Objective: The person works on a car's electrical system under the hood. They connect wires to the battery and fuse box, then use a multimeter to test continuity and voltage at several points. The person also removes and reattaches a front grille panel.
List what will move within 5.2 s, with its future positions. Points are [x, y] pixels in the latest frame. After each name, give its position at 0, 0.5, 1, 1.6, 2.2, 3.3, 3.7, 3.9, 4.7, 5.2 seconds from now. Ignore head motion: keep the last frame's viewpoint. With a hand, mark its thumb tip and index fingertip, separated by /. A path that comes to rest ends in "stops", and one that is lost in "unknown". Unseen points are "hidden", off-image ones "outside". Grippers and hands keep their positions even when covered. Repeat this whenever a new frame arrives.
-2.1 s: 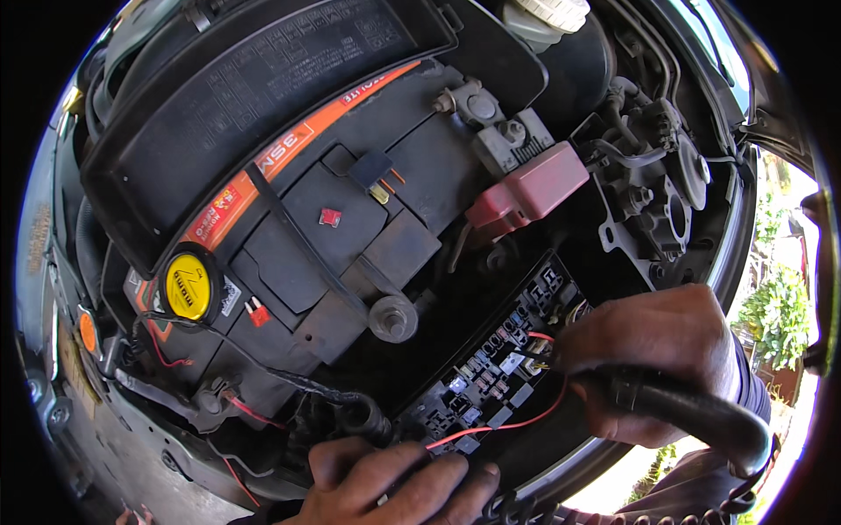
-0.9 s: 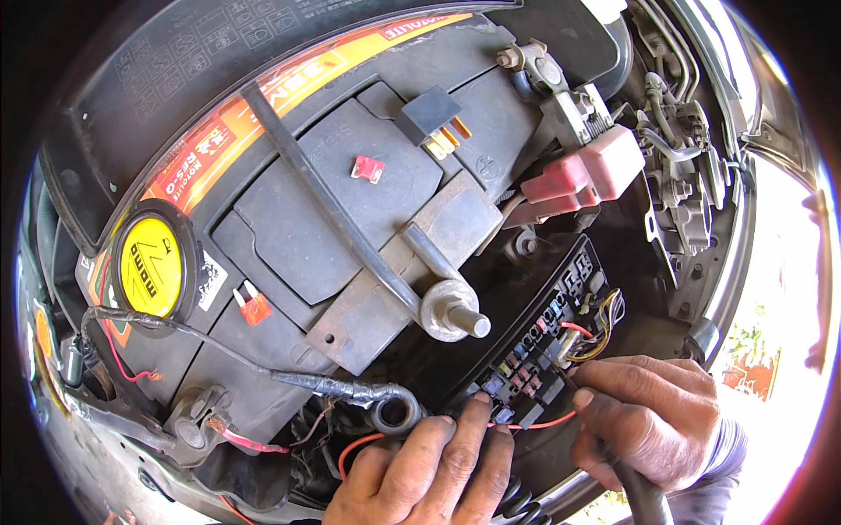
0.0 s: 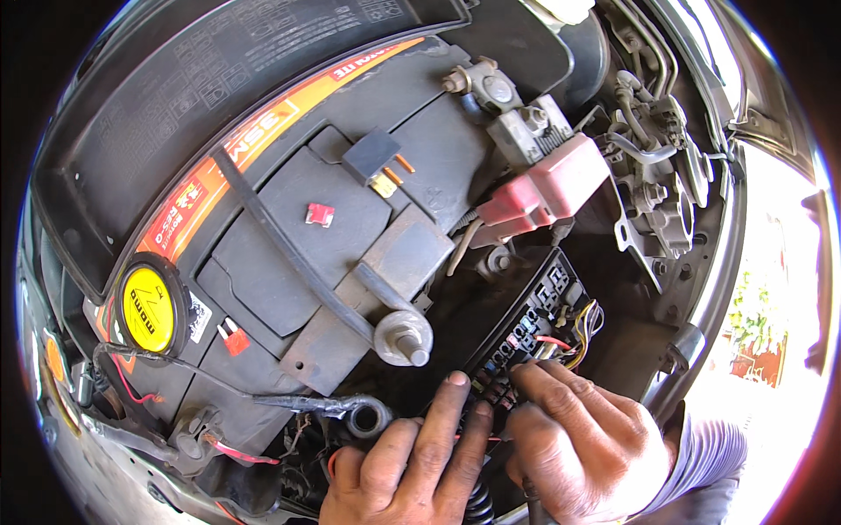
black test light probe with coiled cord: [532, 499] [522, 505] [585, 474] [550, 490] [537, 493] [577, 486] [598, 466] [631, 447] [503, 393] [484, 277]
left hand: [433, 462]/[461, 425] [445, 463]/[469, 424] [472, 463]/[481, 426] [460, 466]/[469, 428] outside/[431, 512] outside/[427, 520] outside/[425, 514] outside/[423, 510] outside/[353, 485] outside/[334, 483]
right hand: [524, 432]/[522, 401] [521, 435]/[525, 420] [552, 417]/[549, 392] [522, 416]/[524, 406] [537, 423]/[546, 414] [537, 421]/[528, 366] [545, 398]/[530, 341] [562, 379]/[550, 335] [483, 364]/[514, 310] [510, 335]/[527, 319]

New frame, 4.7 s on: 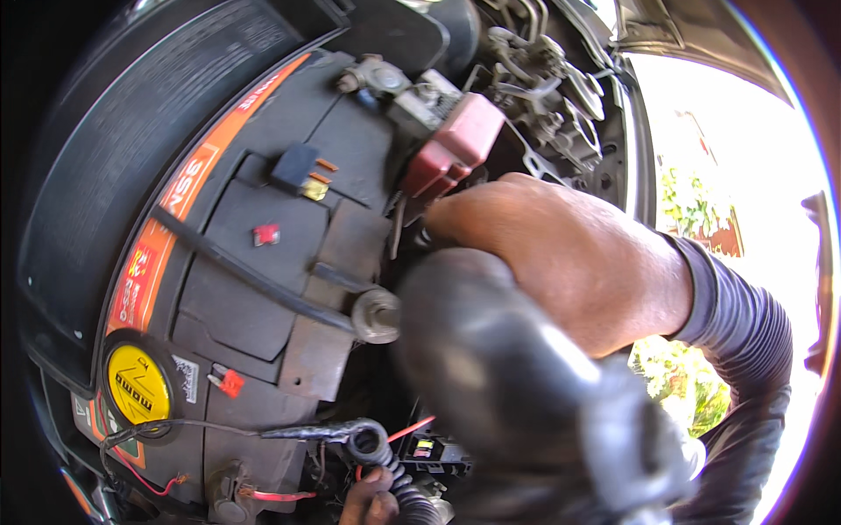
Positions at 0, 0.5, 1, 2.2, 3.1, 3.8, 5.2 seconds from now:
black test light probe with coiled cord: [480, 341] [421, 245] [440, 164] [538, 353] [575, 143] [590, 273] [666, 312]
left hand: outside/[386, 490] outside/[369, 496] outside/[362, 496] [444, 518]/[381, 473] outside/[348, 503] outside/[360, 482] outside
right hand: [450, 322]/[458, 265] [464, 287]/[474, 269] [502, 277]/[506, 273] [494, 300]/[495, 269] [470, 272]/[449, 261] [523, 297]/[513, 273] [561, 339]/[551, 306]

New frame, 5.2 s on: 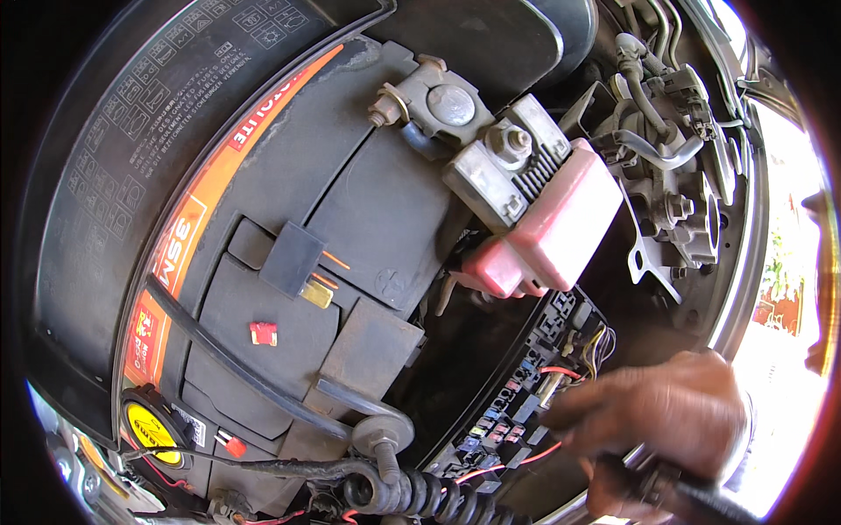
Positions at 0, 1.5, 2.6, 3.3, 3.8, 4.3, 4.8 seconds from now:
black test light probe with coiled cord: [683, 496] [716, 483] [679, 424] [620, 486] [610, 507] [606, 515] [699, 377]
right hand: [585, 468]/[591, 437] [602, 464]/[613, 453] [561, 418]/[563, 399] [544, 437]/[530, 406] [547, 461]/[509, 409] [563, 459]/[510, 412] [591, 394]/[573, 382]

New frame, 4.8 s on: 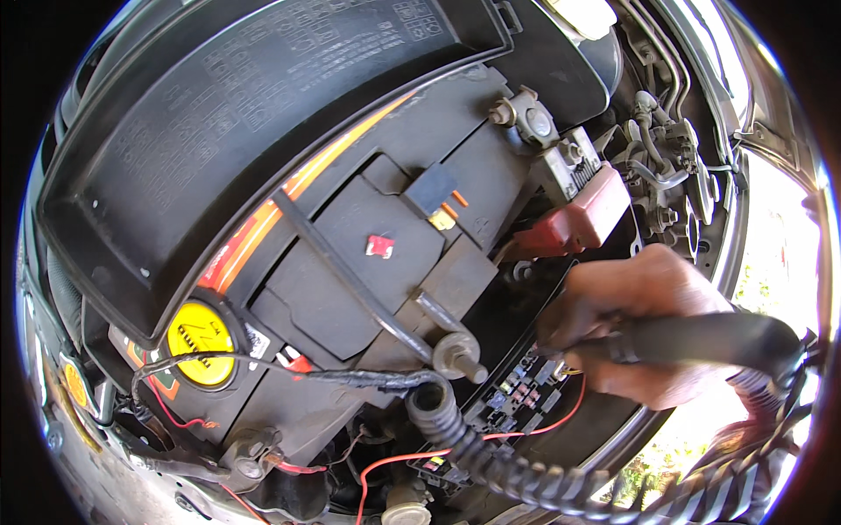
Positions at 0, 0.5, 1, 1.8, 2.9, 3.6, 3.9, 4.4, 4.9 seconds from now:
black test light probe with coiled cord: [683, 341] hidden hidden [681, 393] [637, 427] [553, 463] [509, 475] [553, 433] [518, 468]
left hand: outside outside/[301, 524] outside outside outside outside outside stops
right hand: [597, 358]/[584, 345] [628, 466]/[649, 448] [634, 474]/[663, 459] [564, 378]/[575, 360] [555, 397]/[553, 357] [534, 403]/[518, 354] [524, 402]/[515, 368] [549, 383]/[539, 347] [537, 396]/[524, 363]

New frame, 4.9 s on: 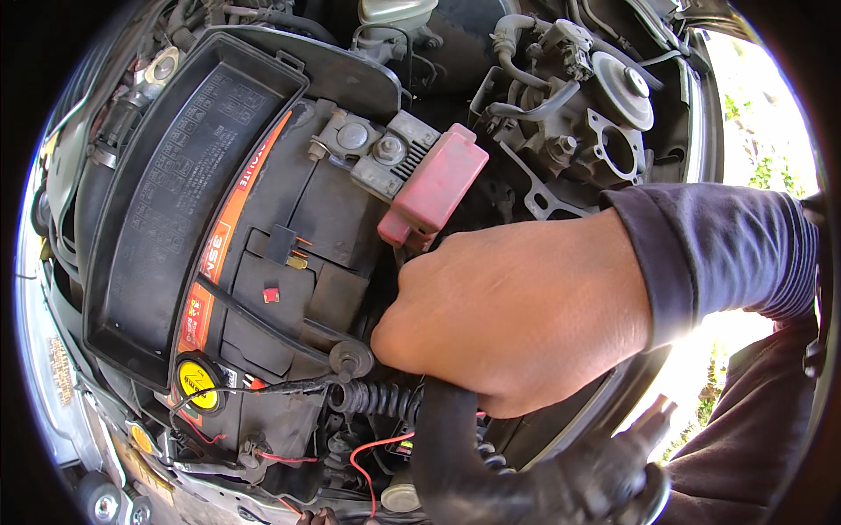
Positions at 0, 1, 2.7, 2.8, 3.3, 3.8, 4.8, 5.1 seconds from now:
black test light probe with coiled cord: [449, 453] outside [593, 439] [590, 438] [592, 421] [548, 420] [584, 444] [575, 460]
left hand: [372, 521]/[324, 516] outside/[412, 517] [490, 375]/[523, 350] [487, 374]/[521, 349] [483, 372]/[513, 343] [439, 354]/[476, 332] [495, 387]/[514, 345] [495, 392]/[509, 342]
right hand: [462, 382]/[444, 351] [551, 520]/[564, 493] [553, 417]/[534, 392] [548, 415]/[521, 391] [544, 416]/[525, 385] [530, 410]/[515, 378] [545, 424]/[529, 395] [530, 431]/[503, 399]

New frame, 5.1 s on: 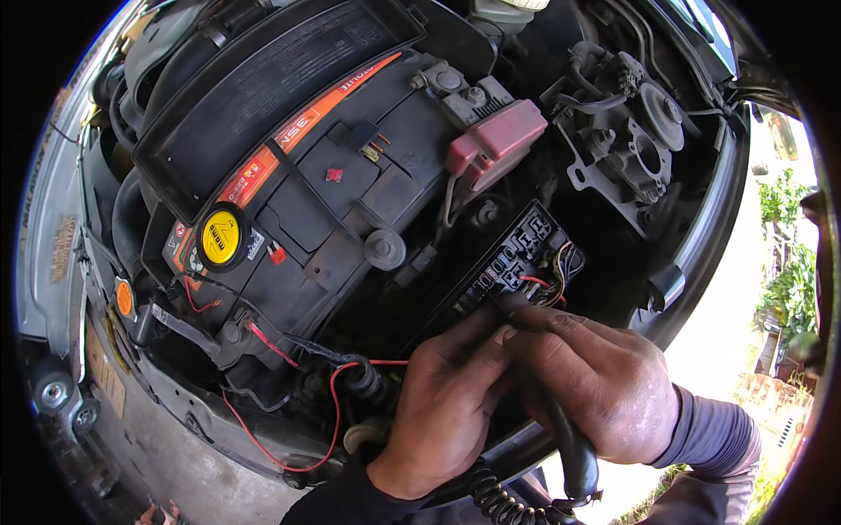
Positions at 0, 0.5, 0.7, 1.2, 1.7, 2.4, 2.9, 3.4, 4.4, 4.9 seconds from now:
black test light probe with coiled cord: [565, 433] [553, 469] [554, 472] [514, 350] [500, 329] [516, 359] [511, 369] [503, 360] [497, 320] [502, 316]
left hand: [504, 336]/[524, 304] [501, 341]/[512, 308] [503, 348]/[512, 309] [482, 341]/[499, 321] [479, 339]/[500, 328] [499, 342]/[511, 322] [485, 354]/[501, 315] [474, 359]/[487, 314] [472, 351]/[494, 327] [478, 350]/[502, 332]
right hand: [524, 395]/[511, 342] [526, 393]/[521, 366] [526, 400]/[524, 376] [515, 385]/[516, 350] [518, 386]/[514, 349] [529, 385]/[522, 353] [529, 391]/[526, 362] [530, 391]/[529, 359] [545, 377]/[542, 345] [548, 373]/[547, 344]

